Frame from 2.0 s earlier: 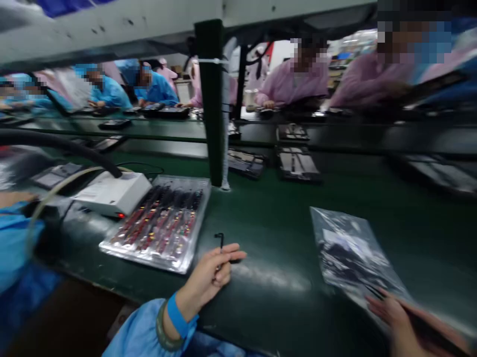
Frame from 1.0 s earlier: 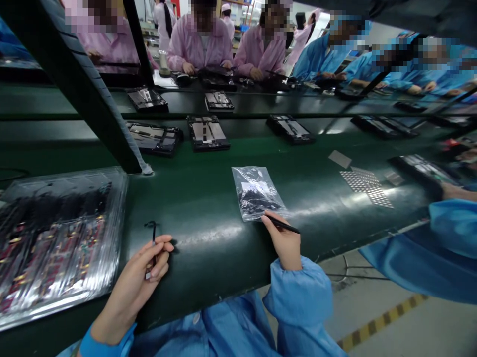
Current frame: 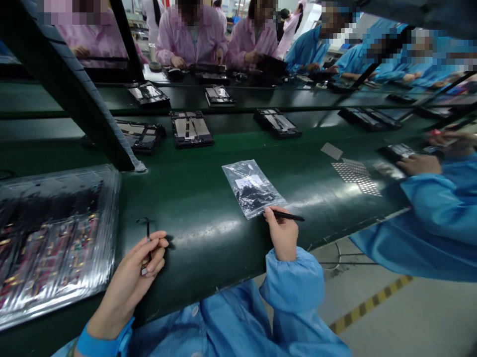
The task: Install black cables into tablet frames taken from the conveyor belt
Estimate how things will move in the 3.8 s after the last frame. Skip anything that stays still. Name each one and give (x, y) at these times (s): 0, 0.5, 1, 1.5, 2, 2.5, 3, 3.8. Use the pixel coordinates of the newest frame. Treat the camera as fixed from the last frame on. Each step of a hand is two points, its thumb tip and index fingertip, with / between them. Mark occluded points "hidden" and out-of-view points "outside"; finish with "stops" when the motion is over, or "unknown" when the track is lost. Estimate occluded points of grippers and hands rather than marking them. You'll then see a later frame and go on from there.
thin black flex cable: (148, 230) (148, 229) (148, 229) (149, 230) (151, 228) (150, 229) (178, 233) (178, 234)
black tweezers: (286, 215) (290, 220) (292, 219) (300, 223) (298, 229) (294, 228) (263, 229) (212, 233)
left hand: (162, 240)/(166, 233) (163, 239)/(166, 233) (163, 239)/(166, 232) (163, 239)/(166, 233) (165, 239)/(168, 233) (165, 240)/(169, 233) (192, 247)/(194, 239) (196, 253)/(193, 253)
right hand: (268, 208)/(270, 209) (272, 214)/(273, 214) (274, 211)/(275, 213) (280, 212)/(281, 216) (277, 219)/(279, 222) (275, 218)/(278, 221) (248, 225)/(248, 229) (202, 231)/(207, 234)

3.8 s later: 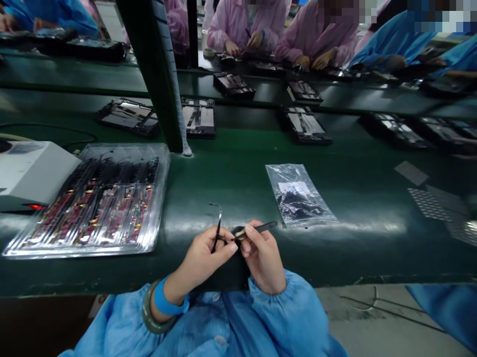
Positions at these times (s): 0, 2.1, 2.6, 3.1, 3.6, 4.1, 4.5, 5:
thin black flex cable: (219, 220) hidden hidden hidden (172, 221) (183, 212) (210, 222) (214, 243)
black tweezers: (256, 229) (366, 239) (371, 241) (376, 244) (293, 208) (264, 209) (262, 213) (218, 270)
black tablet frame with silver panels: (306, 124) (303, 114) (293, 109) (265, 245) (239, 263) (229, 259) (235, 264) (235, 264)
left hand: (237, 244)/(231, 242) (286, 114)/(285, 120) (267, 104)/(268, 109) (198, 203)/(191, 217) (191, 226)/(188, 215) (186, 223)/(201, 224) (213, 242)/(227, 246) (207, 239)/(209, 240)
right hand: (247, 225)/(248, 228) (371, 232)/(364, 238) unknown

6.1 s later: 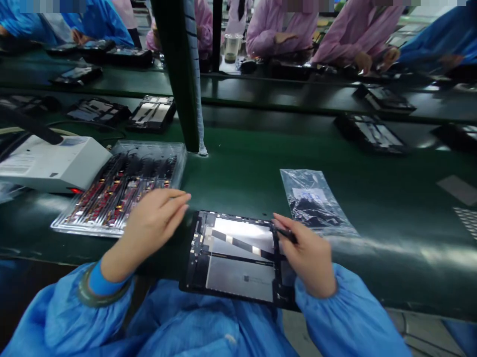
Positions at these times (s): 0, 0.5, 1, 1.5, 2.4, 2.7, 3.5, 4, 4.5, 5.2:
thin black flex cable: (264, 233) (245, 220) (250, 221) (253, 227) (256, 226) (257, 225) (265, 227) stops
black tweezers: (286, 234) hidden hidden hidden hidden hidden (307, 262) (274, 238) (286, 240) (288, 237)
left hand: (185, 209)/(192, 198) (235, 228)/(240, 226) (233, 232)/(242, 233) (232, 227)/(252, 224) (236, 231)/(250, 226) (235, 230)/(250, 226) (248, 231)/(256, 226) (247, 243)/(253, 229) (247, 246)/(254, 232) (246, 236)/(256, 226)
right hand: (281, 226)/(273, 215) (267, 235)/(253, 224) (263, 236)/(251, 224) (273, 240)/(258, 230) (271, 239)/(263, 229) (270, 239)/(263, 229) (298, 250)/(294, 237) (276, 234)/(273, 239) (276, 233)/(277, 241) (292, 238)/(289, 235)

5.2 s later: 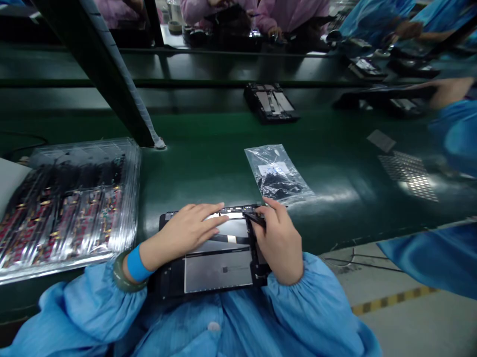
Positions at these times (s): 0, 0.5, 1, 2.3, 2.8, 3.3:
thin black flex cable: (234, 213) (225, 198) hidden (232, 226) (231, 224) (235, 226)
black tweezers: (256, 218) (304, 246) (285, 256) (339, 248) (254, 242) (259, 239)
black tablet frame with silver panels: (216, 250) (221, 235) (169, 215) (222, 259) (217, 259) (216, 261)
black foam pad: hidden (233, 284) (230, 255) (227, 307) hidden hidden
left hand: (217, 228)/(226, 214) (205, 195)/(198, 199) (220, 226)/(212, 249) (218, 218)/(210, 221) (208, 229)/(230, 229) (213, 230)/(230, 227)
right hand: (259, 218)/(257, 215) (291, 237)/(284, 256) (265, 256)/(256, 231) (307, 226)/(300, 213) (248, 230)/(247, 229) (249, 230)/(249, 234)

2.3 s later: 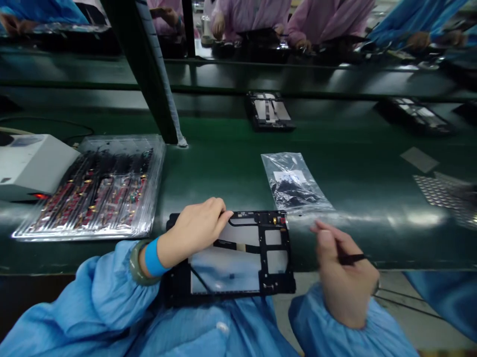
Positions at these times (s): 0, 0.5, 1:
black tweezers: (353, 259) (263, 241) (268, 238)
left hand: (230, 213)/(222, 215) (220, 223)/(240, 226) (224, 224)/(240, 224)
right hand: (320, 231)/(314, 220) (258, 229)/(257, 227) (259, 229)/(259, 233)

